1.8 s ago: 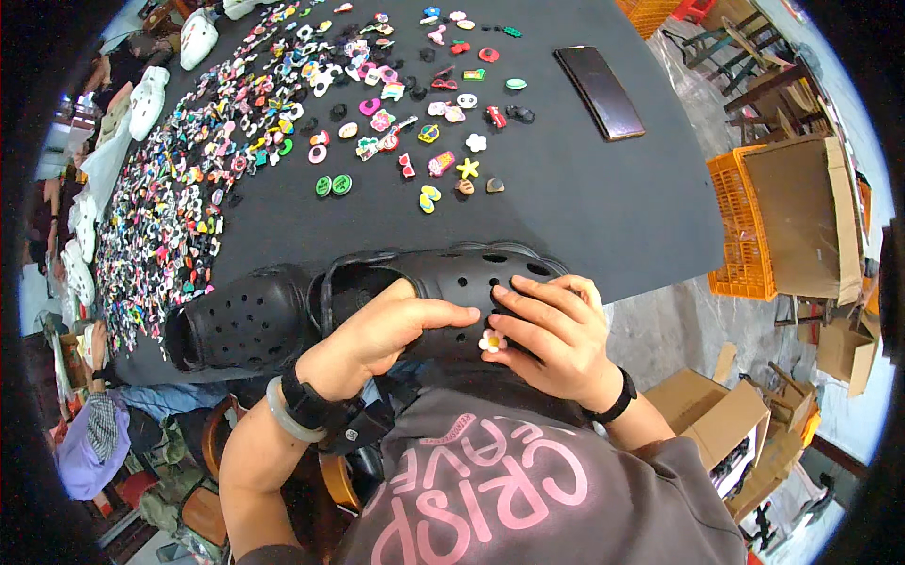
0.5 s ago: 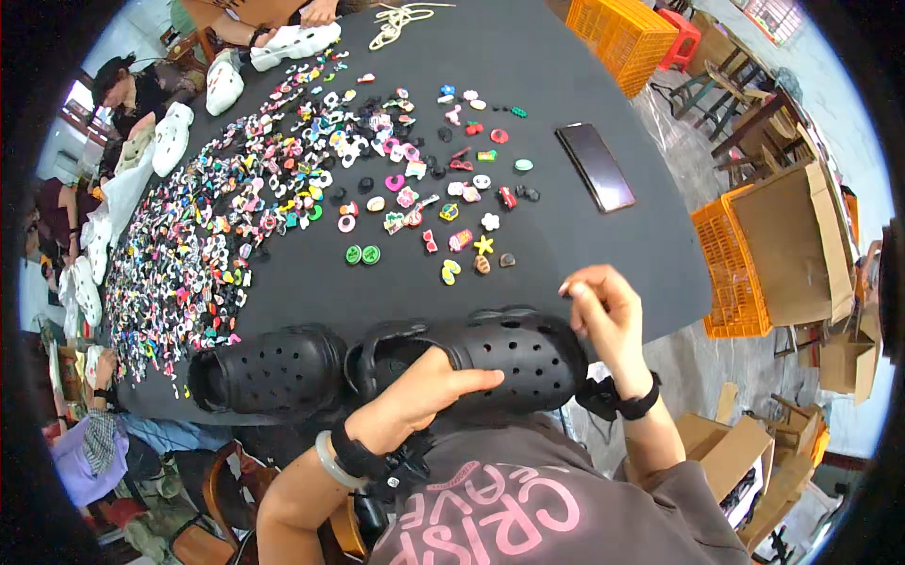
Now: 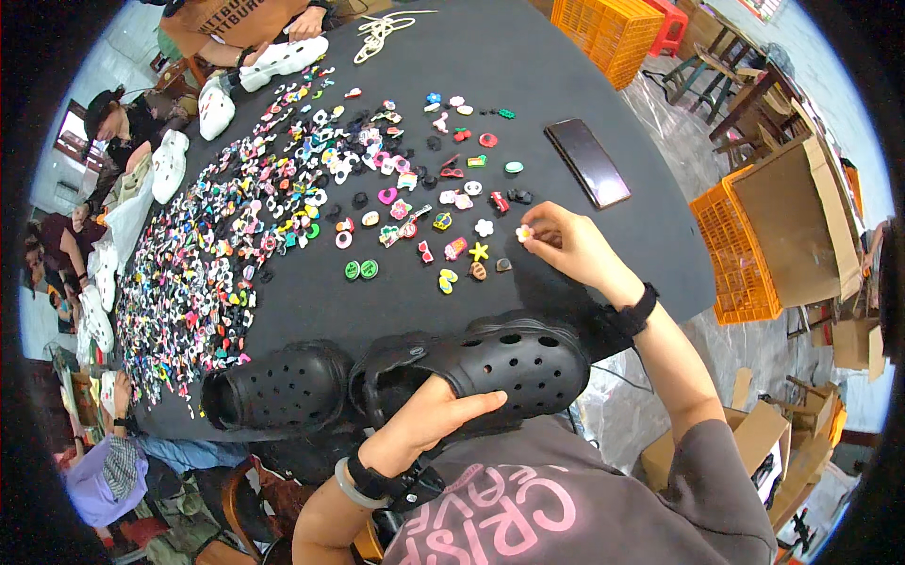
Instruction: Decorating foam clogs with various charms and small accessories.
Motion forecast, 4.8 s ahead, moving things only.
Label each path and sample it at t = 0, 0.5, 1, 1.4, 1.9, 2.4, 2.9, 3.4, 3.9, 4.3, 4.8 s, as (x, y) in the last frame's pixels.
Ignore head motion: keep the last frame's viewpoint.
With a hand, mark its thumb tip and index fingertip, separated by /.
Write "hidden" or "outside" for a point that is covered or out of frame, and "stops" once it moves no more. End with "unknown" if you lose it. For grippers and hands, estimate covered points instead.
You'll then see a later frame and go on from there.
black foam clog: (478, 374) (476, 376) (472, 386) (240, 321) (264, 309) (257, 313) (261, 311) (300, 375) (304, 347) stops
black foam clog: (277, 388) (277, 388) (277, 388) (277, 388) (277, 388) (277, 388) (288, 391) (281, 448) (284, 417) stops
round green charm: (369, 268) (369, 268) (369, 268) (369, 268) (369, 268) (369, 268) (369, 268) (369, 268) (378, 264) (390, 318) (380, 350)
left hand: (504, 397)/(507, 353) (507, 402)/(511, 353) (521, 425)/(525, 372) (260, 337)/(254, 298) (225, 278)/(247, 306) (239, 365)/(240, 323) (241, 367)/(241, 340) (251, 408)/(261, 393) (267, 379)/(270, 352) (267, 382)/(273, 344) (274, 381)/(269, 362)
right hand: (525, 240)/(531, 223) (526, 255)/(517, 217) (593, 364)/(591, 335) (549, 362)/(536, 308) (560, 362)/(563, 307) (536, 350)/(536, 294) (544, 322)/(545, 282) (461, 336)/(435, 294) (387, 277)/(376, 251) (397, 337)/(382, 307) (381, 367)/(372, 353)

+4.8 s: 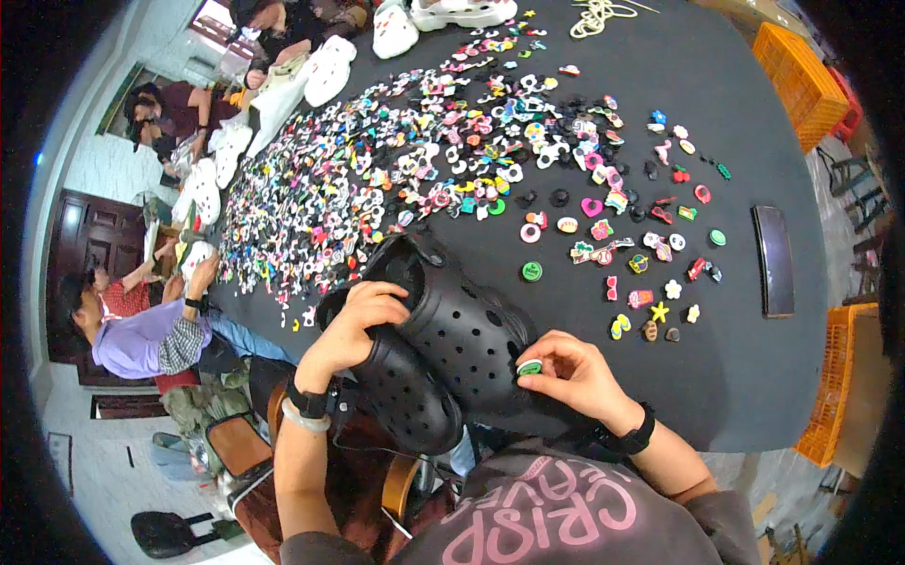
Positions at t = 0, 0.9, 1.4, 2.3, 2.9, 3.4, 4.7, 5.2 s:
black foam clog: (452, 322) (462, 318) (456, 314) (464, 324) stops
round green charm: (530, 367) (527, 336) (472, 313) (483, 292) (478, 296) (474, 299) (476, 297) (468, 302)
left hand: (399, 344)/(401, 324) (395, 313)/(420, 286) (350, 319)/(341, 297) (470, 280)/(434, 293) (475, 266)/(450, 288) (477, 267)/(471, 276) (478, 265)/(468, 278) (464, 264)/(461, 276)
right hand: (523, 384)/(520, 365) (528, 340)/(523, 326) (478, 317)/(484, 300) (490, 292)/(493, 283) (490, 291)/(498, 286) (491, 294)/(497, 286) (492, 294)/(478, 223) (542, 276)/(533, 255)

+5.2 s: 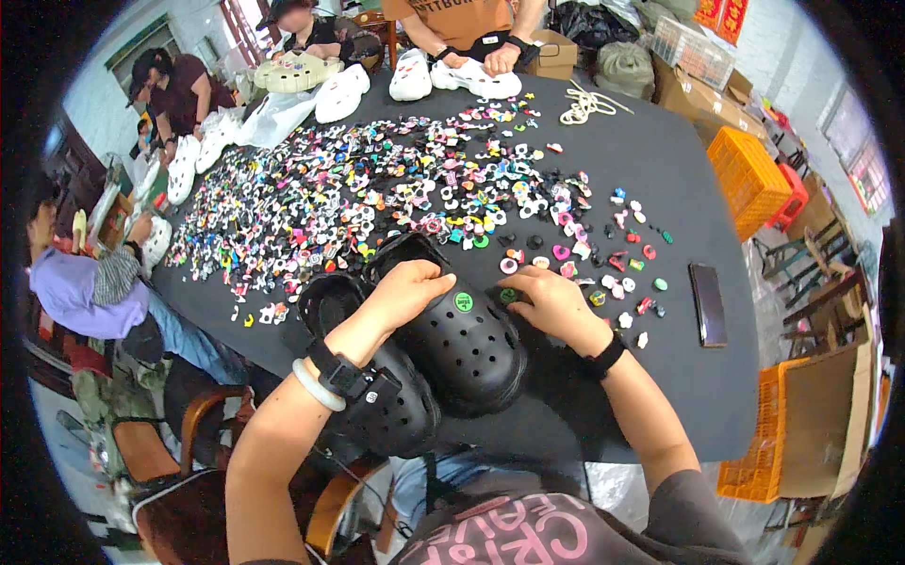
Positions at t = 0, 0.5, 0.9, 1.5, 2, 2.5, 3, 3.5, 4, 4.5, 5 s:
black foam clog: (372, 370) (372, 370) (372, 370) (363, 373) (365, 368) (366, 369) (360, 372) (358, 392) (361, 388) (367, 370) (367, 364)
round green charm: (508, 295) (545, 317) (479, 412) (418, 425) (418, 426) (417, 426) (369, 401) (350, 375) (350, 374) (352, 376) (348, 386)
left hand: (452, 279)/(442, 294) (364, 243)/(374, 228) (290, 363)/(298, 346) (346, 356)/(349, 343) (356, 363)/(346, 353) (357, 360)/(349, 351) (361, 355)/(354, 351) (340, 359)/(358, 347) (349, 387)/(355, 354) (344, 387)/(345, 367) (340, 393)/(327, 369)
right hand: (514, 304)/(508, 285) (539, 328)/(547, 308) (479, 422)/(468, 401) (421, 432)/(419, 417) unknown

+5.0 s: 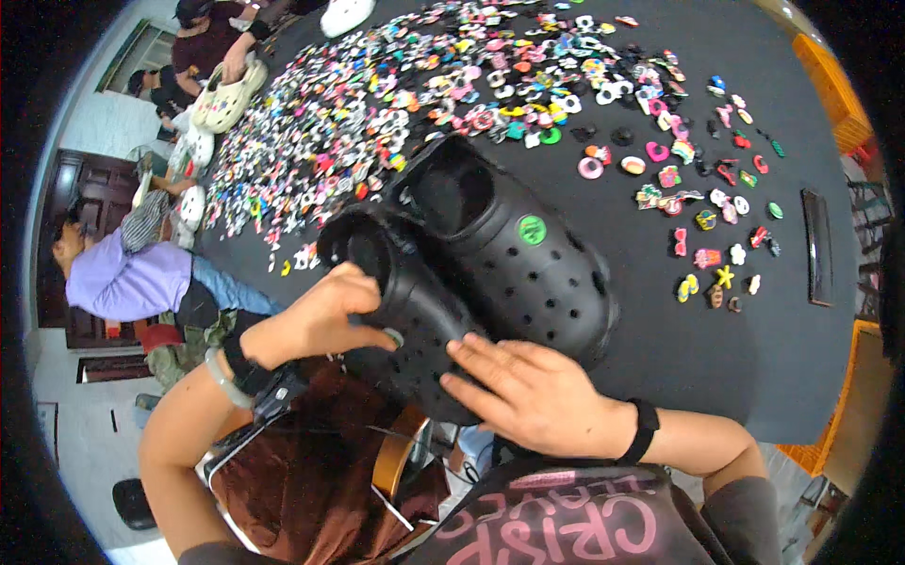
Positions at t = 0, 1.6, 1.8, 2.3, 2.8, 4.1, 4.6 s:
left hand: (385, 347)/(366, 322) (386, 352)/(391, 333) (387, 351)/(392, 331) (373, 358)/(386, 332) (385, 342)/(404, 319) (376, 348)/(367, 323) (379, 360)/(395, 325)

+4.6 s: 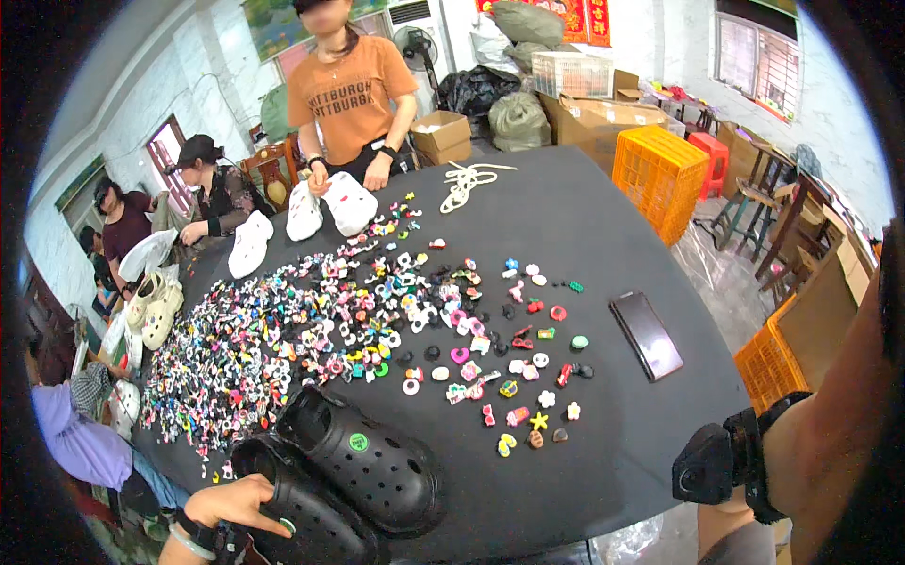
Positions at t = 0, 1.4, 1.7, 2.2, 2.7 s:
white and pink flower charm: (573, 411) (573, 411) (573, 411) (564, 424) (385, 509)
left hand: (291, 537)/(299, 514) (279, 494)/(285, 487) (274, 485)/(275, 474) (291, 472)/(276, 475) (293, 465)/(290, 472)
right hand: (715, 379)/(733, 307) (615, 424)/(605, 387) (594, 422)/(587, 391) (568, 426)/(565, 418) (394, 510)/(390, 501)

